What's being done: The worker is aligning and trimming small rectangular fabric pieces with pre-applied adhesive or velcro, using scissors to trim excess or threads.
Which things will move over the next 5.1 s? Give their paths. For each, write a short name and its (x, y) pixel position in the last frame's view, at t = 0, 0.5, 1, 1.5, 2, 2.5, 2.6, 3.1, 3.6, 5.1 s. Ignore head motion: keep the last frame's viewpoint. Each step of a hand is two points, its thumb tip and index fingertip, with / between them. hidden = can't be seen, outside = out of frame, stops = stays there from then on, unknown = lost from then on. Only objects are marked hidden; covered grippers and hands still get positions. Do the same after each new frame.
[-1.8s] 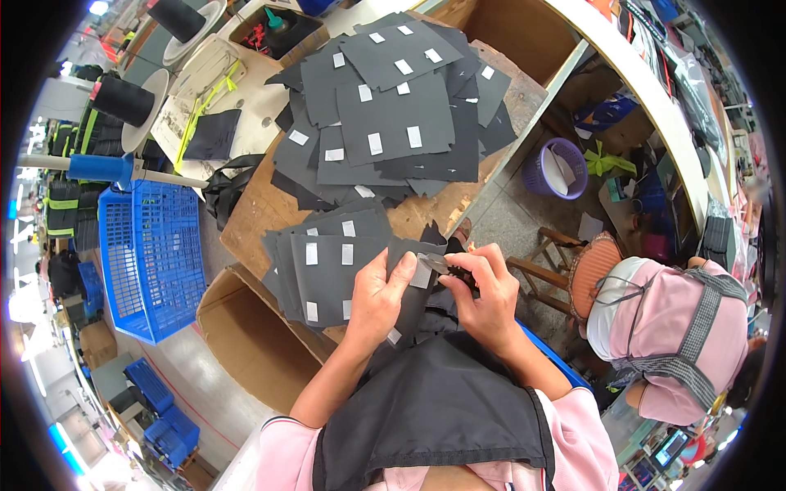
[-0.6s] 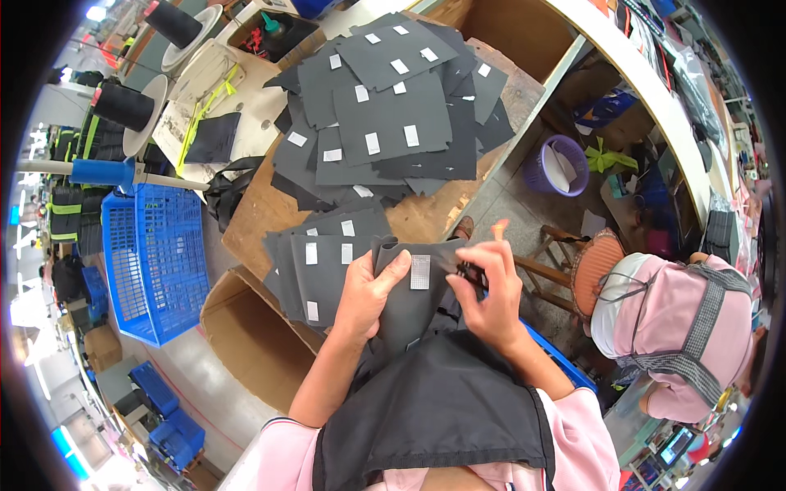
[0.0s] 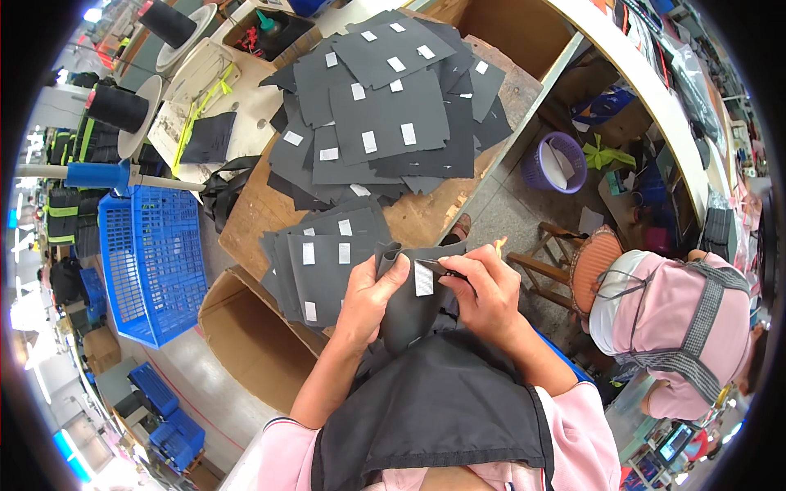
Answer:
thread snips with orange tie: (445, 270) (451, 272) (441, 145) (442, 202) (456, 226) (487, 257) (476, 263) (466, 264) (461, 267) (457, 270)
gray fabric panel with velcro tabs: (413, 295) (409, 295) (338, 270) (328, 265) stops
gray fabric panel with velcro tabs: (387, 114) (387, 114) (383, 105) (456, 190) (455, 287) (458, 283) (447, 295) (449, 303) (442, 305) (441, 303)
left hand: (403, 255)/(411, 262) (397, 256)/(406, 259) (300, 256)/(279, 246) (432, 241)/(400, 138) (435, 244)/(434, 236) (422, 219)/(431, 228) (420, 226)/(429, 232) (429, 237)/(432, 248) (427, 243)/(425, 260) (426, 258)/(426, 267)
right hand: (447, 281)/(448, 261) (448, 276)/(450, 256) (426, 139)/(431, 152) (435, 214)/(447, 201) (458, 240)/(457, 221) (472, 266)/(491, 238) (465, 271)/(479, 245) (467, 276)/(476, 254) (464, 280)/(469, 258) (466, 284)/(466, 268)

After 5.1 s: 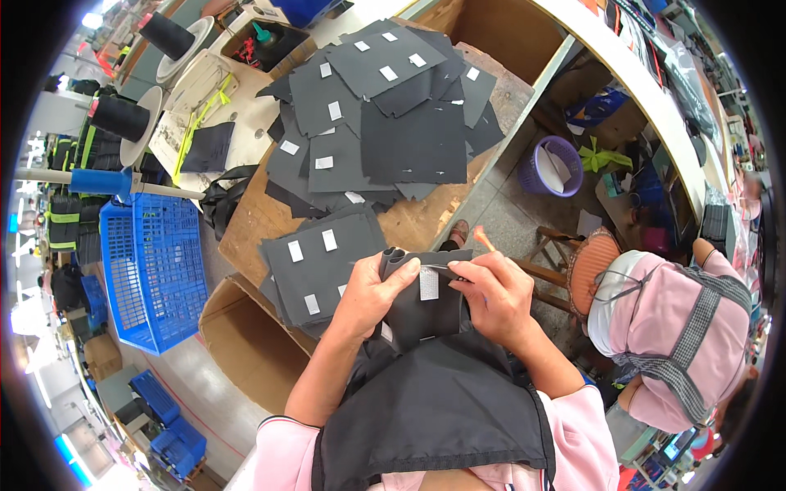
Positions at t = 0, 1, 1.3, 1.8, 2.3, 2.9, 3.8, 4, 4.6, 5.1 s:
thread snips with orange tie: (447, 273) (481, 229) (471, 248) (460, 264) (453, 268) (455, 275) (455, 252) (468, 274) (468, 277) (481, 219)
gray fabric panel with velcro tabs: (424, 301) (404, 232) (435, 295) (399, 286) (396, 292) (398, 295) (405, 293) (408, 291) (410, 293) (342, 271)
left hand: (417, 261)/(417, 270) (317, 238)/(280, 211) (415, 281)/(417, 248) (412, 263)/(413, 257) (417, 277)/(416, 272) (413, 280)/(414, 277) (404, 259)/(415, 256) (403, 257)/(409, 260) (408, 259)/(416, 265) (321, 243)/(315, 238)
right hand: (457, 286)/(455, 270) (455, 235)/(452, 225) (450, 271)/(434, 258) (455, 275)/(461, 250) (455, 279)/(453, 255) (463, 284)/(464, 267) (432, 265)/(437, 262) (453, 280)/(463, 253) (461, 285)/(461, 267) (464, 220)/(473, 203)

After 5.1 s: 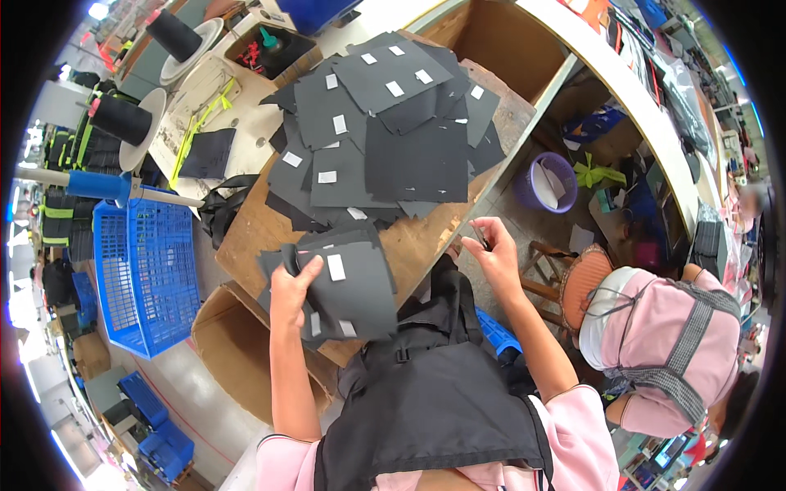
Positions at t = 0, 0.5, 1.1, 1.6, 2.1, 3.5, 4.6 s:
thread snips with orange tie: (481, 239) (427, 196) (462, 259) (452, 257) (457, 295) (447, 286) (470, 286)
gray fabric panel with velcro tabs: (343, 288) (323, 279) stops
gray fabric panel with velcro tabs: (416, 161) (415, 157) (403, 316) (412, 313) (409, 298) (431, 302) (445, 309)
left hand: (321, 259)/(314, 253) (342, 241)/(300, 204) (417, 280)/(421, 252) (407, 267)/(413, 264) (408, 269)/(413, 276) (416, 274)/(418, 270) (425, 266)/(426, 271)
right hand: (465, 239)/(473, 223) (435, 195)/(430, 189) (446, 267)/(448, 252) (431, 277)/(431, 267) (454, 303)/(458, 278) (446, 295)/(444, 289) (464, 295)/(470, 274)

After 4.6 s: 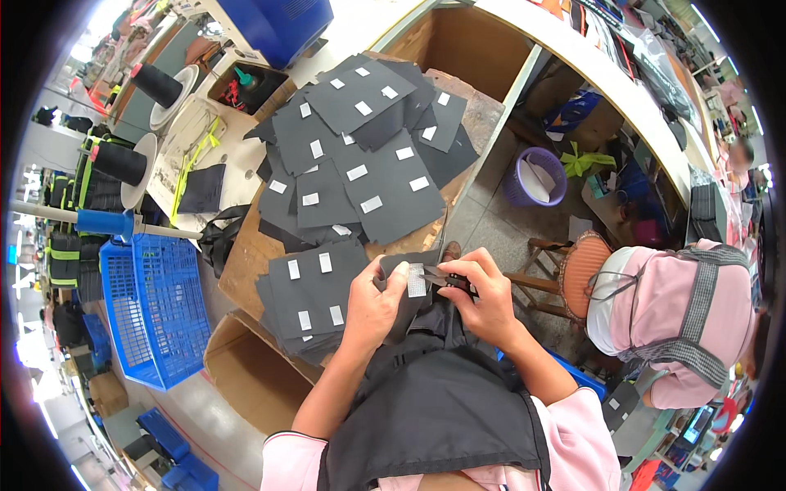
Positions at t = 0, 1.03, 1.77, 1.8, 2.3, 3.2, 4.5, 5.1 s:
thread snips with orange tie: (448, 279) (455, 277) (441, 282) (441, 282) (451, 282) (457, 271) (455, 297) (458, 282)
gray fabric panel with velcro tabs: (410, 295) (411, 304) (410, 305) (410, 306) (400, 302) (425, 293) (408, 304) (413, 312)
left hand: (403, 265)/(406, 270) (394, 271)/(397, 279) (399, 272)/(407, 276) (399, 272)/(408, 276) (382, 270)/(385, 267) (411, 293)/(409, 268) (409, 281)/(412, 277) (387, 269)/(395, 268)
right hand: (445, 289)/(446, 267) (443, 291)/(448, 276) (442, 290)/(443, 268) (441, 289)/(441, 268) (443, 290)/(448, 267) (447, 294)/(447, 292) (448, 299)/(455, 280) (436, 294)/(440, 288)

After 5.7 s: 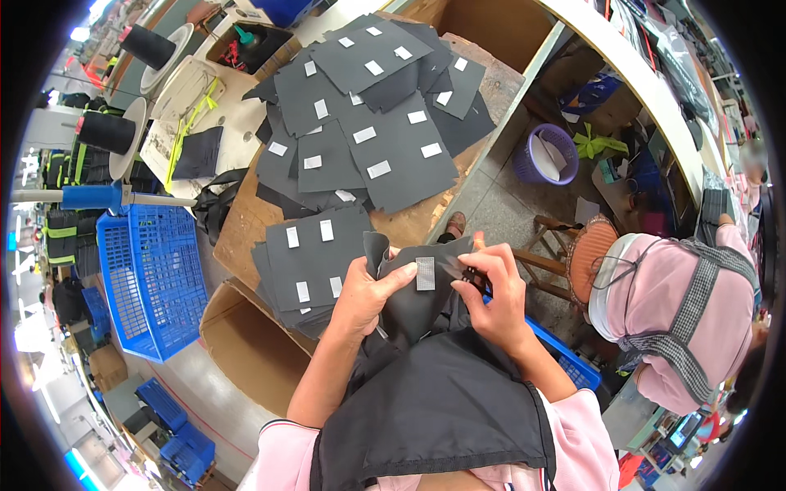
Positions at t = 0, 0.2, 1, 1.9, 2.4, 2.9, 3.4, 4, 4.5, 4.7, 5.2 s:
thread snips with orange tie: (472, 276) (450, 271) (466, 232) (424, 270) (445, 260) (445, 269) (433, 272) (429, 274) (461, 254) (445, 243) (456, 282)
gray fabric panel with velcro tabs: (415, 287) (417, 289) (328, 280) (308, 280) stops
gray fabric panel with velcro tabs: (399, 151) (399, 151) (399, 151) (410, 227) (394, 280) (388, 300) (386, 302) (380, 301) (386, 315) (395, 310) (393, 305)
left hand: (414, 265)/(409, 258) (417, 269)/(413, 262) (306, 254)/(287, 237) (394, 243)/(400, 230) (392, 251)/(404, 255) (395, 263)/(405, 268) (397, 264)/(408, 270) (391, 262)/(402, 268) (397, 275)/(399, 260) (399, 267)/(405, 250) (402, 265)/(401, 270)
right hand: (456, 283)/(466, 256) (452, 279)/(454, 258) (454, 238)/(459, 219) (413, 268)/(400, 244) (437, 270)/(443, 246) (441, 277)/(442, 257) (442, 280)/(439, 263) (436, 282)/(433, 265) (445, 275)/(448, 266) (424, 252)/(427, 258) (457, 287)/(459, 265)

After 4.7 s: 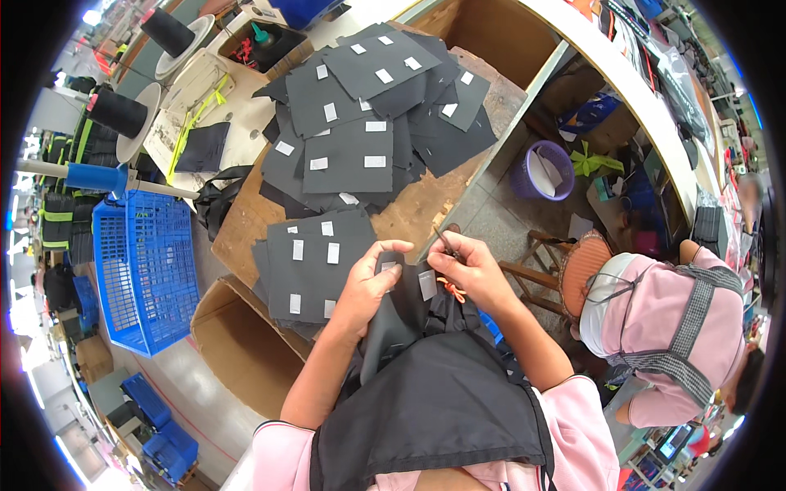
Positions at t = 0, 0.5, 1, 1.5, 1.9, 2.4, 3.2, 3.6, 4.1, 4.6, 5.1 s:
thread snips with orange tie: (448, 247) (457, 285) (441, 279) (445, 283) (441, 290) (442, 285) (462, 240) (456, 237) (435, 266) (442, 267) (458, 246)
gray fabric panel with velcro tabs: (397, 309) (397, 305) (401, 296) (400, 297) (398, 298) (399, 294) (422, 255) (401, 282) (389, 289) (390, 288) (386, 283)
left hand: (402, 268)/(408, 252) (405, 267)/(404, 272) (410, 264)/(416, 260) (407, 268)/(414, 260) (410, 272)/(417, 259) (408, 268)/(414, 253) (379, 232)/(335, 172) (410, 263)/(408, 246) (409, 274)/(400, 252) (408, 276)/(399, 254) (394, 278)/(397, 260)
right hand: (428, 254)/(429, 261) (457, 291)/(461, 269) (448, 292)/(452, 274) (450, 297)/(454, 279) (450, 302)/(453, 286) (444, 292)/(447, 276) (436, 250)/(428, 234) (447, 253)/(447, 226) (432, 275)/(437, 251) (429, 272)/(432, 251) (444, 262)/(445, 221)

